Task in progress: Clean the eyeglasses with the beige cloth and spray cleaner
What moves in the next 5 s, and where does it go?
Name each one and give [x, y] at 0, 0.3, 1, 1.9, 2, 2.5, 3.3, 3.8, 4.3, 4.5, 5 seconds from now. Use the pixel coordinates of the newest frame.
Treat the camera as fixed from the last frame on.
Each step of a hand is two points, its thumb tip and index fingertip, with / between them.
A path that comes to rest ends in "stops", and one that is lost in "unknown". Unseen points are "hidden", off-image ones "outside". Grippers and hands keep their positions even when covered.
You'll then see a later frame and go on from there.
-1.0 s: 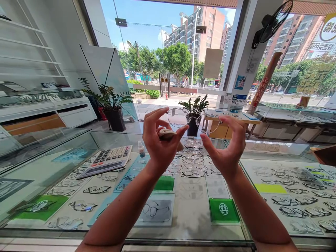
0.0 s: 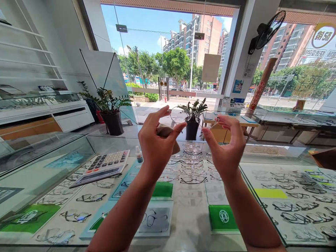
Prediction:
left hand: [185, 124]/[173, 110] [185, 124]/[173, 112] [186, 126]/[172, 113] [187, 125]/[178, 114] [187, 125]/[178, 115] [187, 126]/[173, 113] [186, 125]/[170, 110] [186, 126]/[168, 111] [189, 127]/[173, 112] stops
right hand: [205, 129]/[217, 119] [204, 130]/[216, 119] [204, 129]/[211, 117] [205, 129]/[216, 118] [205, 128]/[216, 118] [203, 129]/[210, 118] [206, 129]/[218, 112] [217, 127]/[218, 116] [222, 122]/[218, 118] stops

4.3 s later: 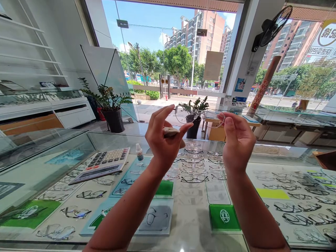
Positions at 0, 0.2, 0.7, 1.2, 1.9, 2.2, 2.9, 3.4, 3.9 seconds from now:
beige cleaning cloth: [172, 134] [172, 134] [175, 135] [177, 136] [174, 134] [174, 135] [176, 140] [181, 154] [180, 162]
thin clear-rimmed eyeglasses: [197, 115] [198, 115] [198, 116] [199, 116] [196, 115] [196, 115] [195, 116] [201, 117] [202, 121]
left hand: [191, 125]/[175, 108] [192, 124]/[175, 108] [192, 124]/[177, 108] [191, 123]/[179, 108] [191, 124]/[174, 106] [192, 124]/[175, 106] [194, 123]/[174, 110] [192, 117]/[191, 122] [199, 125]/[197, 137]
right hand: [227, 119]/[222, 115] [227, 119]/[222, 116] [227, 118]/[223, 116] [226, 118]/[222, 116] [224, 117]/[219, 116] [222, 117]/[219, 116] [222, 118]/[220, 119] [206, 128]/[207, 123] [202, 133]/[201, 132]

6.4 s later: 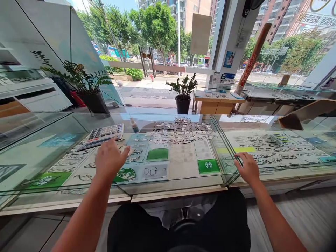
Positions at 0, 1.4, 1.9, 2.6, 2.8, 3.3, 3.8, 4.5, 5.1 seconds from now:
thin clear-rimmed eyeglasses: [203, 137] [203, 137] [209, 135] [232, 173] [235, 182] [215, 171] [211, 165] stops
left hand: [129, 148]/[119, 142] [211, 246]/outside [209, 135]/[207, 135] [226, 173]/[221, 176] [230, 184]/[225, 187] [211, 171]/[210, 174] [207, 163]/[206, 166] [208, 163]/[208, 166] [220, 195]/[218, 195]
right hand: [236, 159]/[235, 157] [234, 155]/[233, 152] [242, 142]/[243, 141] stops

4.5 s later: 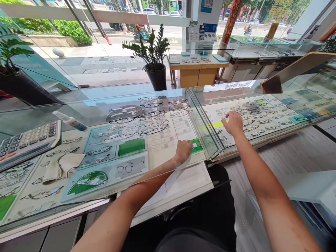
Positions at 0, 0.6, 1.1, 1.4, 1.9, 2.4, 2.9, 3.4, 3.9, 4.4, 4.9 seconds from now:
thin metal-framed eyeglasses: [179, 109] [179, 109] [182, 109] [184, 109] [220, 173] [186, 144] [187, 136] stops
left hand: [190, 145]/[190, 148] [201, 176]/[200, 176] [182, 112]/[180, 112] [182, 111]/[180, 117] [211, 176]/[209, 181] [179, 145]/[180, 146] [186, 135]/[184, 134] [188, 135]/[186, 132] [200, 181]/[200, 182] [181, 108]/[182, 109] [178, 107]/[178, 110]

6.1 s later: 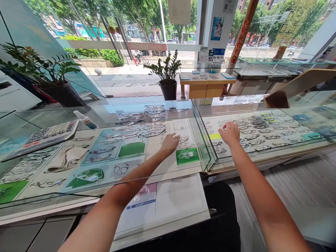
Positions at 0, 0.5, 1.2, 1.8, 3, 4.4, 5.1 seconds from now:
thin wire-framed eyeglasses: [178, 110] [178, 110] [178, 110] [178, 110] [179, 111] [180, 142] [182, 127]
left hand: [178, 142]/[181, 141] [186, 137]/[184, 135] [183, 139]/[185, 138] [191, 178]/[189, 180] [181, 117]/[178, 118] [179, 142]/[179, 140] [187, 130]/[183, 130]

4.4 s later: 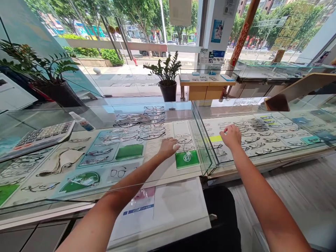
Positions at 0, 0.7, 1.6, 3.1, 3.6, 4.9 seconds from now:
thin wire-framed eyeglasses: [180, 145] [182, 129] stops
black-rimmed eyeglasses: [152, 136] [152, 136] [152, 136] [152, 136] [152, 136] [153, 201]
left hand: [178, 145]/[178, 143] [186, 132]/[183, 133] [185, 148]/[186, 149] [146, 196]/[141, 198] [84, 157]/[82, 152] [83, 158]/[82, 152]
right hand: [222, 132]/[225, 133] [222, 133]/[225, 134] [222, 132]/[225, 134] [223, 132]/[225, 134] [160, 137]/[161, 134] [162, 198]/[161, 201]

